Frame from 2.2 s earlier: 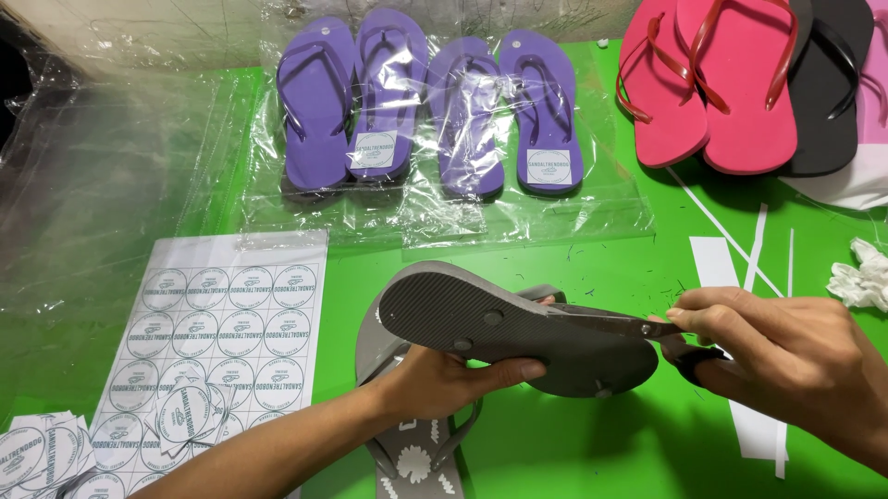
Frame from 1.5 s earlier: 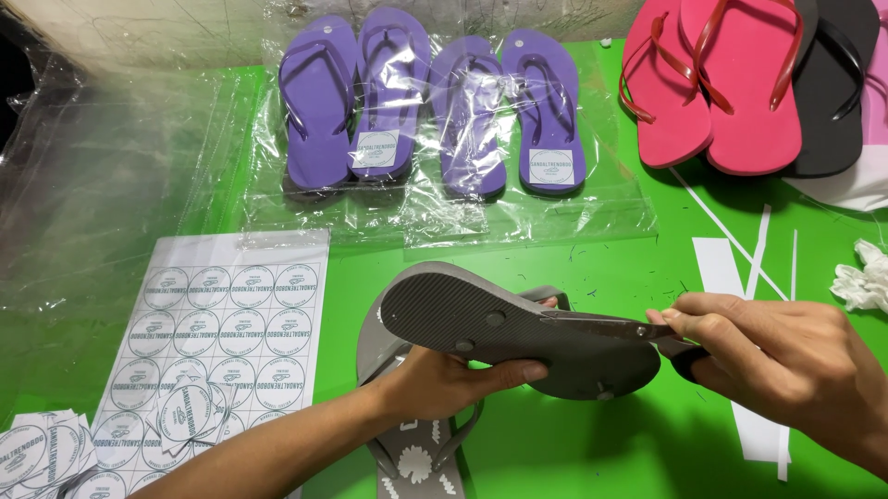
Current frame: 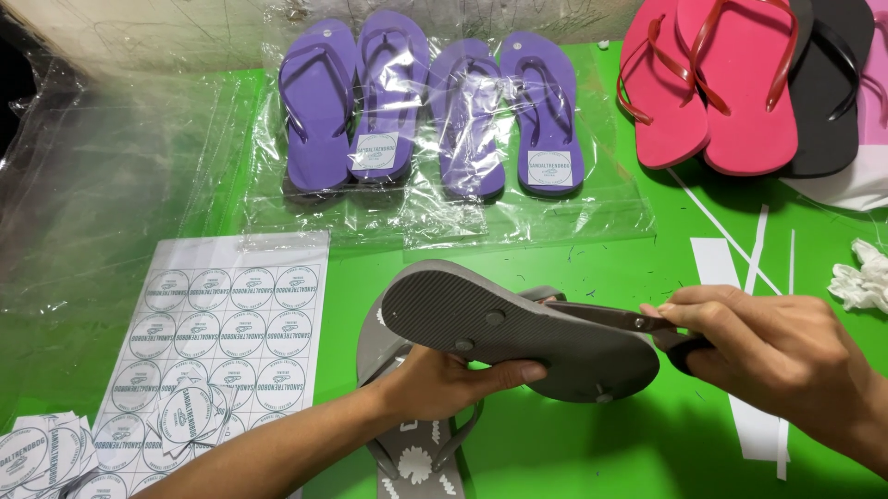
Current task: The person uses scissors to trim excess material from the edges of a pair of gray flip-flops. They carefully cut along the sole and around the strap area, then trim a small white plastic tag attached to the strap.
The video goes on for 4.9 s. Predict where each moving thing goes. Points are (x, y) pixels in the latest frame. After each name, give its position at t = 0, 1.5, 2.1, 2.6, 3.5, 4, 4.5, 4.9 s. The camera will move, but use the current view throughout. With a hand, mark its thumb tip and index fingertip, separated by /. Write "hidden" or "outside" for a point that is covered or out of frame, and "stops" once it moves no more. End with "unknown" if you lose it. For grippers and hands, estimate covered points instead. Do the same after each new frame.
gray daisy-print flip-flop: (519, 333) (525, 334) (517, 332) (518, 335) (534, 358) (594, 355) (664, 278) (640, 256)
black-handled scissors: (644, 323) (629, 324) (627, 327) (613, 339) (684, 276) (734, 267) (839, 193) (868, 151)
left hand: (536, 369)/(552, 305) (559, 375)/(565, 367) (538, 363)/(552, 366) (552, 374)/(562, 369) (532, 368)/(534, 362) (563, 413)/(572, 426) (553, 404)/(534, 298) (516, 354)/(527, 320)
right hand: (685, 331)/(667, 310) (598, 377)/(633, 345) (596, 380)/(634, 352) (594, 394)/(615, 362) (637, 314)/(669, 292) (674, 331)/(712, 295) (755, 242)/(797, 233) (794, 190)/(825, 183)

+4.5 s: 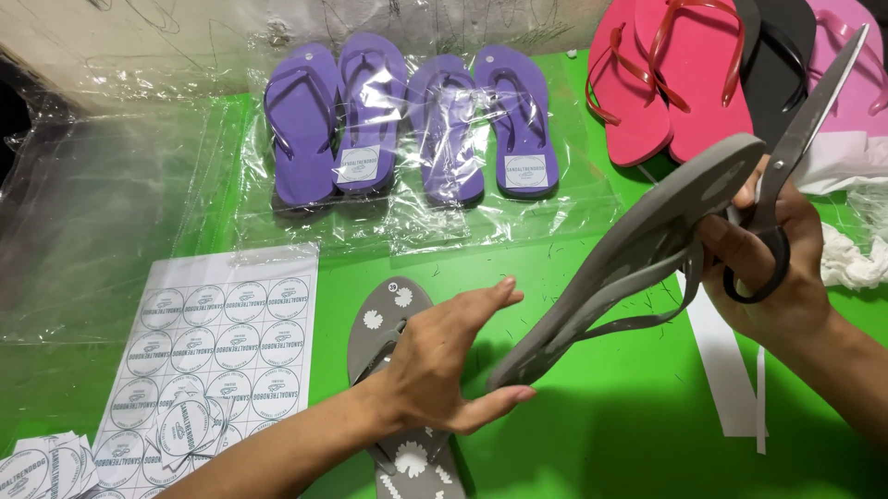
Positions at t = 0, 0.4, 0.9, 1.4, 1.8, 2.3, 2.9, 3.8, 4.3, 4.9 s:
gray daisy-print flip-flop: (631, 263) (608, 244) (634, 256) (650, 275) (587, 275) (481, 286) (457, 278) (443, 290) (430, 283) (426, 289)
black-handled scissors: (777, 173) (804, 134) (799, 142) outside (834, 210) (691, 291) (639, 347) (619, 355) (632, 340) (634, 331)
left hand: (533, 389)/(507, 288) (498, 345)/(505, 311) (493, 346)/(505, 308) (496, 343)/(507, 300) (455, 291)/(431, 247) (481, 319)/(443, 225) (473, 311)/(474, 295) (480, 329)/(474, 305) (455, 308)/(452, 283) (456, 310)/(455, 286)
right hand: (708, 224)/(745, 213) (744, 175)/(771, 166) (726, 195)/(760, 181) outside/(863, 164) (770, 285)/(792, 240) (628, 342)/(667, 312) (616, 413)/(636, 345) (594, 409)/(614, 353) (617, 391)/(641, 329) (621, 359)/(654, 321)

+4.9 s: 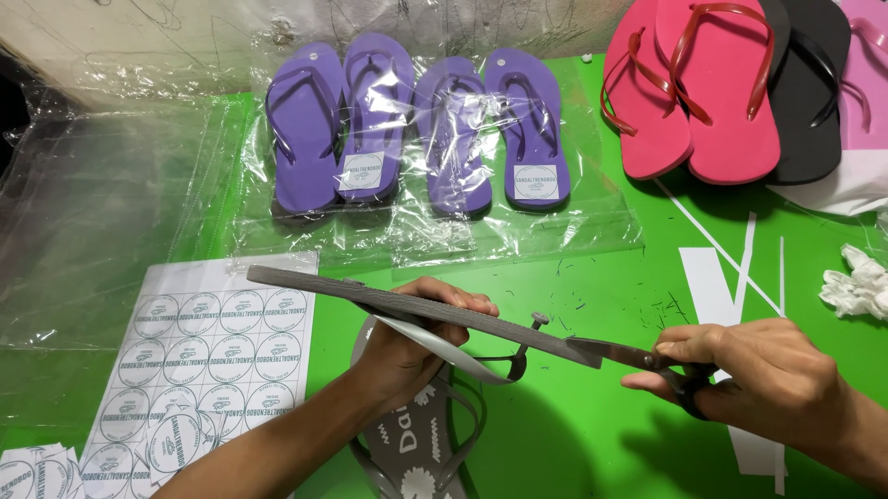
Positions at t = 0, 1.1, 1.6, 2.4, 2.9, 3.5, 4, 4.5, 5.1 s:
gray daisy-print flip-flop: (430, 312) (432, 321) (434, 323) (439, 325) (441, 328) (441, 329) (443, 331) stops
black-handled scissors: (649, 360) (651, 362) (651, 368) (651, 370) (652, 372) (653, 372) (652, 370) (647, 371) (645, 379)
left hand: (461, 336)/(461, 310) (471, 344)/(467, 315) (483, 349)/(474, 320) (487, 352)/(481, 327) (487, 358)/(483, 330) (489, 359)/(485, 332) (493, 361)/(486, 333) (493, 361)/(489, 337) (495, 371)/(493, 339)
right hand: (634, 389)/(671, 352) (638, 389)/(674, 354) (640, 399)/(675, 362) (644, 401)/(678, 367) (641, 410)/(679, 365) (641, 414)/(680, 366) (640, 412)/(678, 368) (641, 402)/(677, 374) (640, 410)/(672, 375)

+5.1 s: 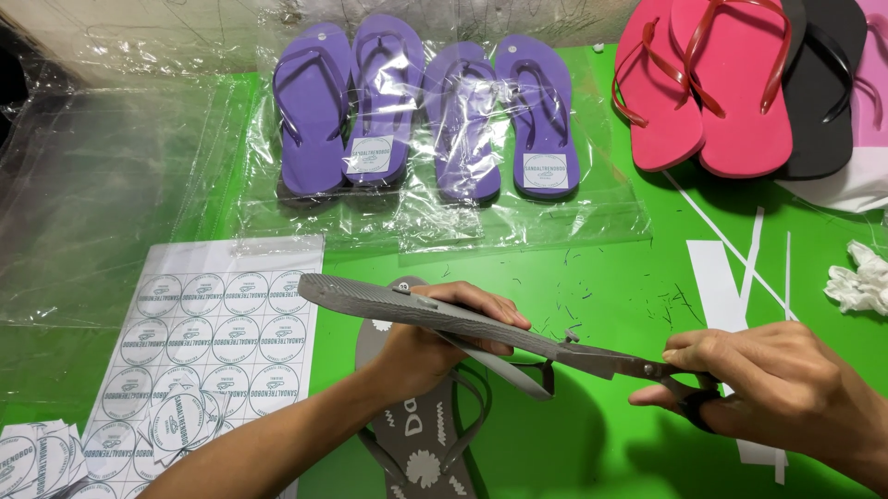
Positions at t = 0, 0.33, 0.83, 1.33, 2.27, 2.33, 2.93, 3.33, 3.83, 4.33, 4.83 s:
gray daisy-print flip-flop: (457, 320) (458, 321) (458, 325) (460, 328) (463, 334) (463, 334) (462, 334) (467, 340) (467, 344) stops
black-handled scissors: (652, 369) (658, 366) (648, 371) (646, 374) (645, 377) (645, 377) (648, 373) (641, 378) (638, 376) (643, 375) (630, 379)
left hand: (505, 357)/(504, 324) (506, 357)/(505, 324) (506, 359)/(508, 329) (509, 360)/(511, 331) (512, 351)/(514, 338) (510, 349)/(514, 337) (514, 363)/(515, 338) (513, 354)/(521, 339) (505, 348)/(521, 348) stops
right hand: (646, 399)/(680, 365) (647, 409)/(685, 360) (649, 399)/(678, 367) (638, 412)/(674, 369) (643, 410)/(670, 376) (643, 408)/(671, 376) (646, 409)/(673, 371) (633, 414)/(667, 374) (636, 405)/(664, 373) (635, 412)/(669, 370) (635, 397)/(656, 375)

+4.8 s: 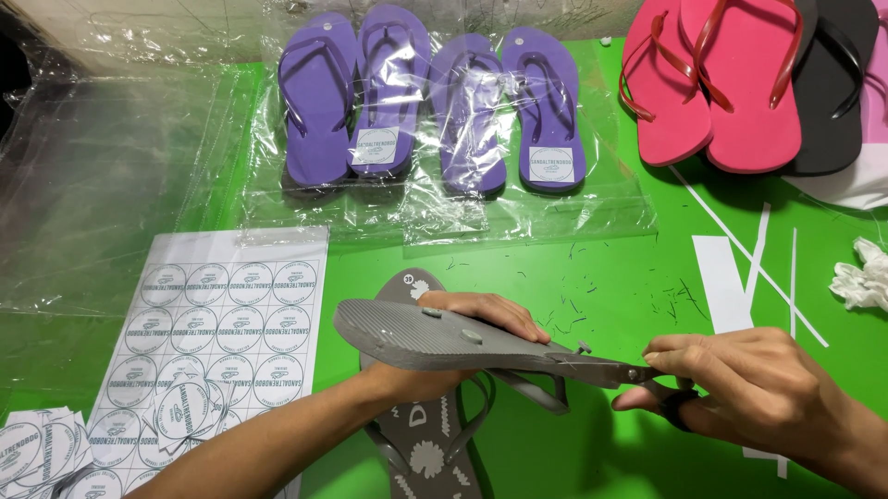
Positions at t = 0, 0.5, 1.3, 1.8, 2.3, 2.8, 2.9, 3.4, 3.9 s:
gray daisy-print flip-flop: (475, 341) (474, 339) (485, 368) (521, 335) (518, 287) (436, 245) (434, 244) (438, 252) (442, 253)
black-handled scissors: (635, 373) (645, 365) (659, 359) (642, 378) (692, 324) (666, 315) (666, 312) (658, 320) (657, 321)
left hand: (513, 343)/(532, 339) (513, 348)/(530, 342) (517, 358)/(543, 325) (527, 314)/(550, 318) (542, 417)/(553, 349) (500, 303)/(498, 287) (496, 304)/(497, 291) (497, 318)/(506, 301) (501, 323)/(508, 300)
right hand: (640, 391)/(662, 369) (630, 402)/(663, 364) (624, 416)/(658, 348) (612, 433)/(620, 400) (643, 374)/(678, 350) (651, 389)/(688, 320) (656, 379)/(694, 314) (649, 366)/(691, 320) (648, 357)/(694, 320)

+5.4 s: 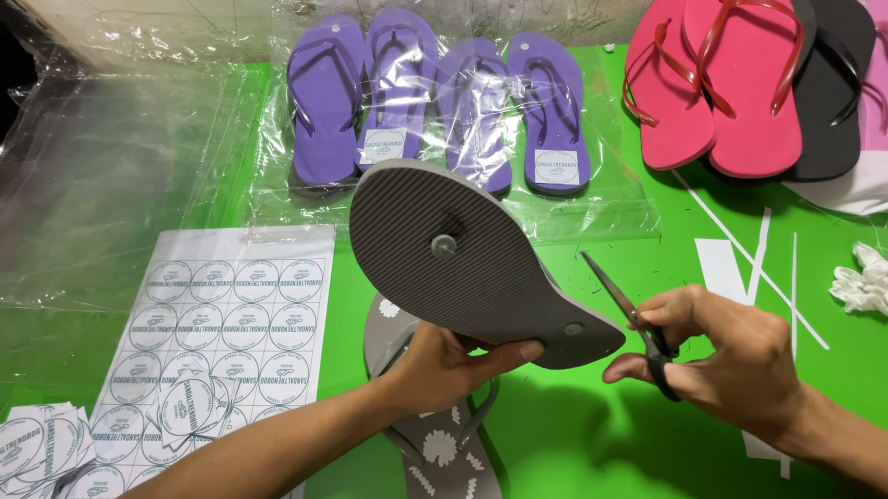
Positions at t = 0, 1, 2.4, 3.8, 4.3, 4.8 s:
gray daisy-print flip-flop: (475, 274) (531, 286) (598, 380) (624, 391) stops
gray daisy-print flip-flop: (423, 391) (423, 391) (378, 397) (515, 393) (521, 392) (534, 407)
black-handled scissors: (640, 322) (750, 287) (762, 304) stops
left hand: (533, 350)/(540, 322) (547, 354)/(538, 255) (380, 352)/(386, 292) (506, 340)/(503, 301) (520, 357)/(507, 336) (589, 339)/(600, 287)
right hand: (612, 386)/(648, 323) (766, 336)/(767, 283) (584, 316)/(565, 265) (730, 292)/(730, 244) (850, 227)/(865, 215) (830, 241)/(825, 229)

